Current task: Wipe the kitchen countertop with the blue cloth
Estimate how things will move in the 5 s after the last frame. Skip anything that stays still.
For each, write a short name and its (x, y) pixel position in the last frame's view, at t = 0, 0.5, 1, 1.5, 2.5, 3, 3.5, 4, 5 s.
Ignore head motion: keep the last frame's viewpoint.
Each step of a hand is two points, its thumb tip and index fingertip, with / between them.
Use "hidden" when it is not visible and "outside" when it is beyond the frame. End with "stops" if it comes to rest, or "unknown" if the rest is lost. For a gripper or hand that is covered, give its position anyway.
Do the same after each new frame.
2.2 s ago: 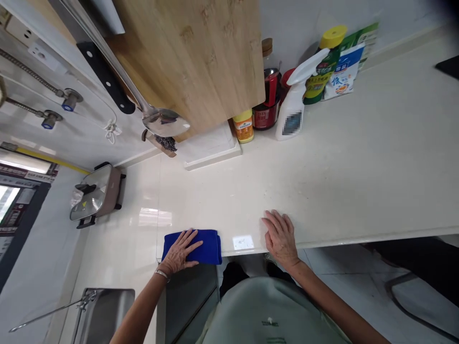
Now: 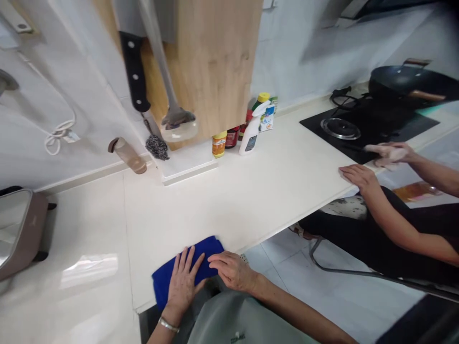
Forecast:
blue cloth: (189, 271) (251, 230) (272, 220) (274, 220) (315, 193) (290, 169) (232, 183) (241, 221) (239, 237)
left hand: (202, 276)/(204, 254) (260, 240)/(266, 222) (259, 224)/(264, 210) (206, 212)/(199, 201) (205, 212)/(198, 201) (203, 214)/(198, 202) (201, 216)/(198, 204) (199, 217)/(198, 205) (127, 259)/(122, 246)
right hand: (219, 269)/(208, 269) (269, 241)/(260, 229) (281, 219)/(275, 209) (270, 220)/(267, 205) (310, 190)/(306, 180) (280, 165)/(282, 158) (221, 184)/(222, 172) (237, 227)/(224, 216) (227, 243)/(230, 224)

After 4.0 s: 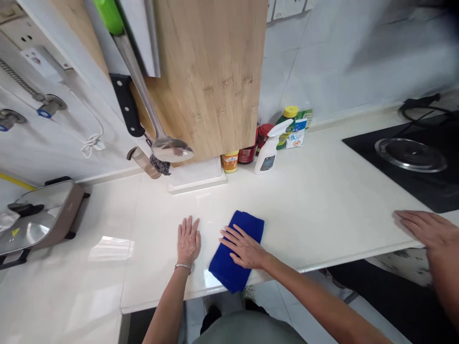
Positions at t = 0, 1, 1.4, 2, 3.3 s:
blue cloth: (237, 250) (232, 268) (190, 277) (157, 282) (133, 290)
left hand: (196, 234)/(198, 220) (126, 258)/(126, 244) (126, 263)/(122, 248) (150, 280)/(151, 263) (149, 295)/(144, 267)
right hand: (232, 255)/(220, 240) (219, 270)/(225, 250) (175, 282)/(182, 257) (147, 289)/(146, 261) (230, 263)/(228, 250)

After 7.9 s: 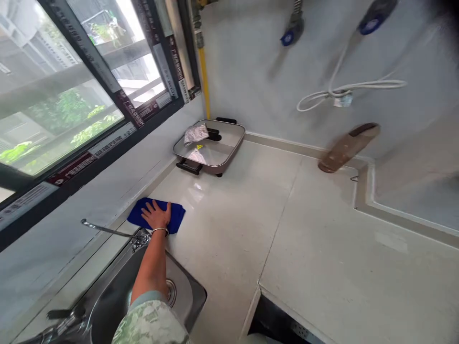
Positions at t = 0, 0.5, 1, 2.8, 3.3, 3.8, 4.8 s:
blue cloth: (156, 216) (186, 199) (257, 209) (242, 215) (275, 181) (295, 202) (358, 267)
left hand: (168, 203)/(152, 202) (199, 190)/(183, 186) (277, 206)/(259, 189) (257, 218)/(262, 201) (295, 183)/(294, 169) unknown

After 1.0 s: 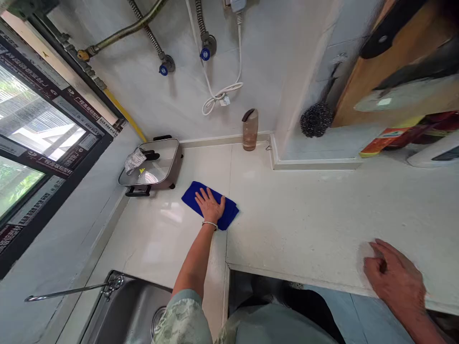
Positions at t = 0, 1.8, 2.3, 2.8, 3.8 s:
blue cloth: (210, 205) (198, 217) (217, 177) (235, 187) (285, 215)
left hand: (223, 196)/(207, 188) (211, 213)/(210, 197) (230, 172)/(227, 161) unknown

